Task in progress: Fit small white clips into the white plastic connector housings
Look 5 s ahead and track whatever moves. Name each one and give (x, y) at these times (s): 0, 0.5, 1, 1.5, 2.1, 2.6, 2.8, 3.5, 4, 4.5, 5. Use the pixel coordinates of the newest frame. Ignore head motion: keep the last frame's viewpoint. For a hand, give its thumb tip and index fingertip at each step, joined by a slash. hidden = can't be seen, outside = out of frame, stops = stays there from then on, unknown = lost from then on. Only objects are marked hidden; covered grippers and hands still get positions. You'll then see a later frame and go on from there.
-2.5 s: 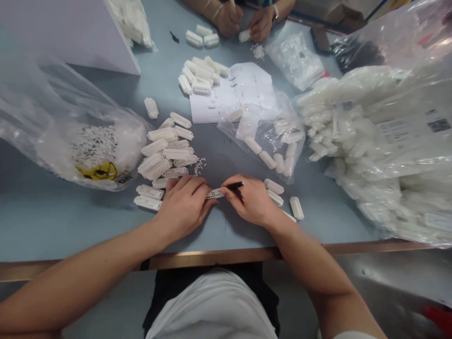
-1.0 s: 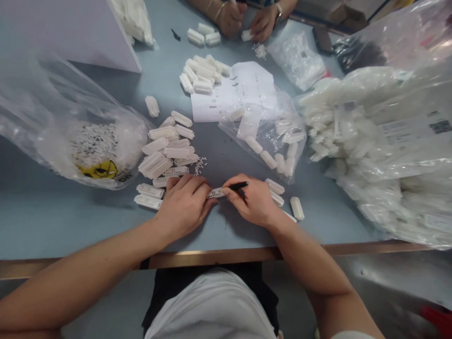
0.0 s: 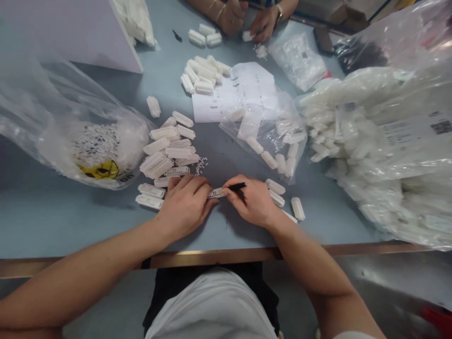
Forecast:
black tweezers: (237, 186) (236, 187) (231, 189) (236, 187) (232, 188) (231, 188) (237, 185) (246, 177) (248, 176) (238, 184) (219, 186)
white connector housing: (217, 193) (217, 193) (216, 194) (217, 193) (216, 193) (216, 194) (217, 193) (217, 193) (214, 189) (156, 138) (144, 141)
left hand: (216, 198)/(209, 193) (216, 198)/(209, 193) (216, 197)/(209, 193) (216, 198)/(210, 193) (216, 197)/(209, 193) (215, 197)/(210, 193) (216, 198)/(209, 193) (217, 198)/(210, 191) (211, 193)/(206, 186) (152, 147)/(151, 137) (194, 177)/(198, 167)
right hand: (222, 189)/(221, 189) (222, 190)/(220, 189) (219, 192)/(219, 191) (222, 189)/(220, 189) (219, 190)/(219, 189) (217, 190)/(218, 189) (222, 187)/(221, 186) (229, 179)/(230, 179) (231, 177)/(233, 177) (233, 179)/(227, 177) (264, 169)/(255, 164)

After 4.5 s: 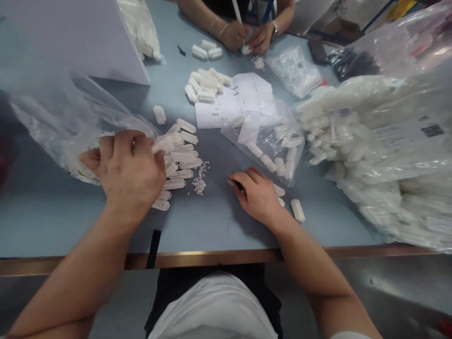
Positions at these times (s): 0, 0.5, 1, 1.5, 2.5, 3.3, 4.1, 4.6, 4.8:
black tweezers: (239, 186) (221, 188) (214, 188) (225, 180) (245, 166) stops
white connector housing: (162, 143) (152, 146) stops
white connector housing: (278, 190) (275, 189) (273, 189) (213, 198) (209, 197) (216, 214) (218, 204) (215, 201) (213, 201)
left hand: (160, 151)/(159, 143) (197, 179)/(202, 170) (210, 195)/(218, 190) (223, 203)/(214, 180) (214, 198)/(213, 186) (215, 212)/(217, 211) (217, 205)/(217, 198) (215, 201)/(216, 193) (216, 200)/(217, 192)
right hand: (234, 181)/(229, 179) (264, 171)/(255, 167) (273, 183)/(273, 186) (222, 190)/(224, 178) (220, 194)/(212, 182) (211, 160)/(209, 163) (232, 179)/(229, 180) (223, 195)/(221, 200) (221, 195)/(218, 199)

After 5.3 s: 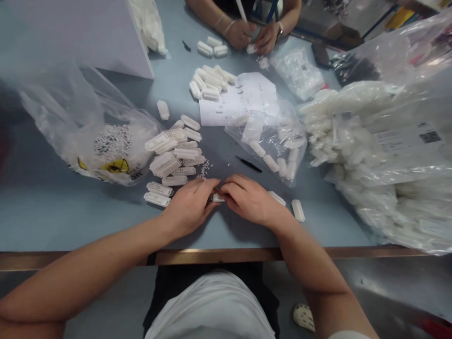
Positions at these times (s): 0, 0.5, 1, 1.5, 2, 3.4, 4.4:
small white clip: (229, 166) (229, 166) (229, 166) (229, 166) (233, 177) hidden hidden
left hand: (217, 198)/(220, 185) (217, 198)/(219, 185) (218, 202)/(225, 192) (220, 203)/(221, 199) (218, 197)/(218, 188) (218, 201)/(224, 190) (217, 198)/(220, 193)
right hand: (226, 195)/(220, 198) (228, 195)/(218, 195) (218, 202)/(218, 193) (234, 167)/(231, 169) (234, 172)/(229, 174) (219, 200)/(219, 186) (233, 169)/(231, 167)

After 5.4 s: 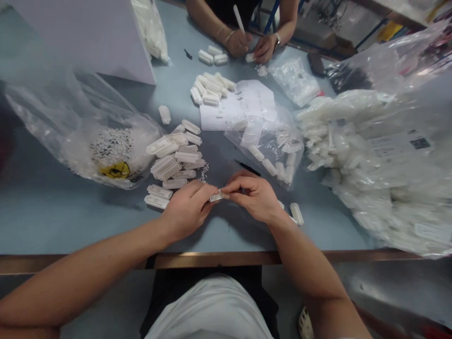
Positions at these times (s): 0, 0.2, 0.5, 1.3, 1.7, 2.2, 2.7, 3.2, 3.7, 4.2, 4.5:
white connector housing: (219, 197) (220, 198) (220, 199) (232, 219) (230, 217) (220, 196) (220, 195) (220, 195) (222, 200) (221, 198) (227, 211)
left hand: (215, 197)/(217, 197) (215, 198)/(218, 197) (216, 199)/(220, 200) (221, 223)/(226, 223) (221, 220)/(224, 220) (217, 200)/(215, 197) (214, 199)/(217, 196) (214, 200)/(219, 197) (211, 202)/(222, 202) (216, 201)/(220, 200) (219, 215)/(223, 215)
right hand: (224, 195)/(221, 193) (225, 196)/(222, 195) (223, 199)/(225, 196) (215, 179)/(213, 181) (212, 175)/(211, 177) (240, 181)/(239, 176) (230, 189)/(224, 190) (230, 198)/(219, 194) (224, 199)/(221, 194) (221, 199)/(220, 188) (225, 193)/(221, 185)

